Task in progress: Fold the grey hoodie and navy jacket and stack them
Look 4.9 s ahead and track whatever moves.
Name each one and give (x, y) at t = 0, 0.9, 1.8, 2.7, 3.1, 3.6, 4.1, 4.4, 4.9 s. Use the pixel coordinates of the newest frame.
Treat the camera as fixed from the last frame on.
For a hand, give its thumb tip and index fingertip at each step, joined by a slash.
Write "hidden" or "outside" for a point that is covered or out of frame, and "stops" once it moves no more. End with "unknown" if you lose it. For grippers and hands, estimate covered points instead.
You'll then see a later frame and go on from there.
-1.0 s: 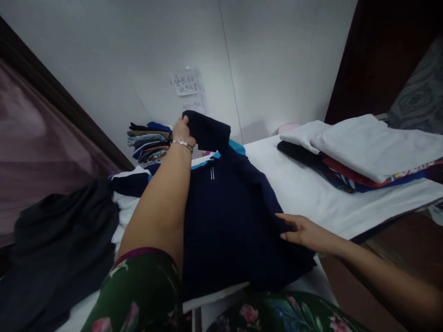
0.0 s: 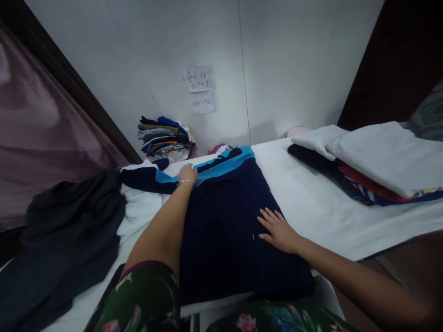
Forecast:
navy jacket with blue panels: (228, 226) (236, 218) (226, 211) (229, 218) (229, 218) (229, 218) (230, 217) (233, 221) (231, 223)
left hand: (209, 171)/(209, 170) (247, 177)/(239, 173) (269, 206)/(265, 192) (277, 217)/(268, 204) (281, 275)/(273, 247) (302, 298)/(301, 267) (294, 284)/(293, 279) (294, 286)/(292, 282) (287, 270)/(273, 241)
right hand: (259, 235)/(256, 218) (261, 197)/(256, 192) (250, 154)/(251, 155) (253, 187)/(252, 179) (274, 243)/(267, 225) (289, 217)/(279, 205) (266, 187)/(269, 181) (269, 188)/(267, 183) (260, 210)/(260, 200)

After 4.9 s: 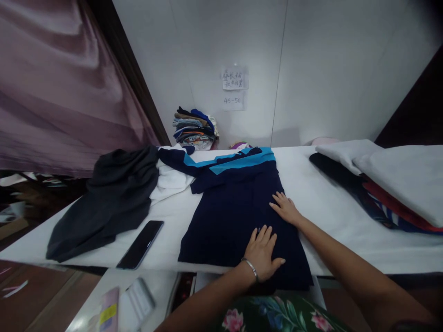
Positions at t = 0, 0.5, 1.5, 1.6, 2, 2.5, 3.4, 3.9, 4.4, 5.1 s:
navy jacket with blue panels: (241, 210) (241, 210) (242, 214) (240, 213) (237, 210) (242, 193) (241, 208) stops
left hand: (285, 260)/(277, 234) (262, 240)/(260, 234) (198, 187)/(193, 185) (199, 185)/(195, 183) (203, 154)/(201, 152) (269, 215)/(276, 211) (285, 269)/(278, 253) (291, 258)/(295, 229) (282, 250)/(291, 228) (293, 253)/(294, 228)
right hand: (270, 206)/(271, 197) (262, 221)/(262, 207) (260, 225)/(259, 210) (259, 224)/(259, 210) (258, 223)/(259, 209) (272, 210)/(268, 203) (278, 174)/(275, 173) (275, 159)/(272, 160) (272, 156)/(274, 157) (257, 172)/(259, 168)

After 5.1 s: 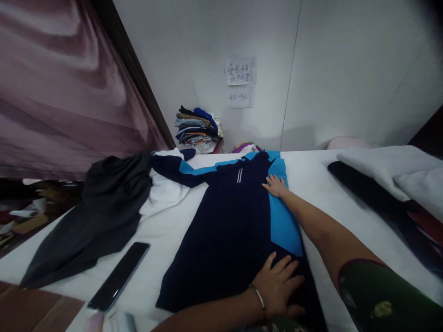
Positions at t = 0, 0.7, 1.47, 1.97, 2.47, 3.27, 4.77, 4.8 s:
navy jacket with blue panels: (239, 226) (239, 226) (245, 232) (245, 227) (243, 224) (239, 219) (239, 242) (239, 242)
left hand: (308, 320)/(310, 276) (309, 317)/(308, 281) (260, 192)/(255, 186) (248, 187)/(250, 193) (252, 187)/(251, 187) (278, 211)/(272, 197) (271, 275)/(268, 253) (270, 280)/(268, 259)
right hand: (262, 183)/(265, 178) (263, 216)/(264, 204) (289, 213)/(294, 199) (280, 174)/(285, 168) (274, 165)/(271, 164) (279, 159)/(272, 164) (294, 300)/(287, 274) (294, 302)/(287, 275)

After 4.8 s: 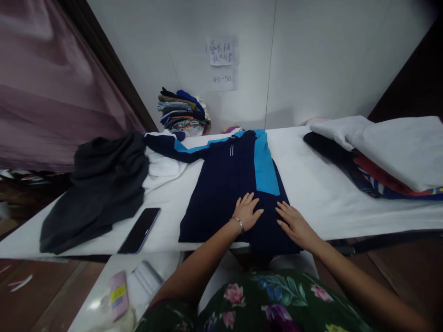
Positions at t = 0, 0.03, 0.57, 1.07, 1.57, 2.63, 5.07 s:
left hand: (262, 210)/(259, 199) (261, 212)/(259, 202) (258, 231)/(259, 224) (267, 255)/(264, 227) (263, 248)/(264, 231) (248, 243)/(261, 223) unknown
right hand: (278, 221)/(273, 209) (278, 222)/(273, 209) (275, 230)/(267, 222) (274, 233)/(268, 228) (268, 239)/(259, 221) (269, 159)/(267, 160) (256, 194)/(251, 179)

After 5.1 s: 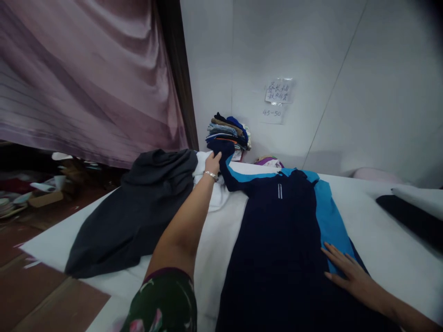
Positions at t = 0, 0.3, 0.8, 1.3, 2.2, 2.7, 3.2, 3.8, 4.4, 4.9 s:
navy jacket with blue panels: hidden (296, 263) (308, 280) (314, 281) (335, 277) (324, 268) (318, 269) (311, 247) (315, 262) (315, 262)
right hand: (327, 272)/(319, 245) (311, 202)/(305, 182) (319, 162)/(314, 165) (370, 119)/(346, 128) (442, 118)/(409, 118) (436, 131)/(421, 131) (364, 197)/(364, 193) (296, 180)/(297, 180) (278, 192)/(277, 181) (277, 213)/(275, 203)

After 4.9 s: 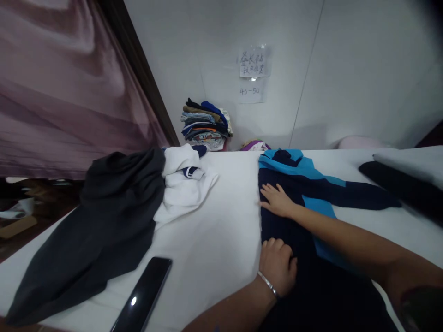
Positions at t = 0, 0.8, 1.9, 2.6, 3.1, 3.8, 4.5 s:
navy jacket with blue panels: (305, 235) (305, 235) (305, 235) (305, 235) (303, 250) (308, 251) (309, 255)
left hand: (293, 261)/(290, 259) (300, 279)/(297, 276) outside/(327, 306) (323, 315)/(314, 279) unknown
right hand: (259, 201)/(258, 190) (311, 263)/(297, 249) (286, 220)/(283, 204) unknown

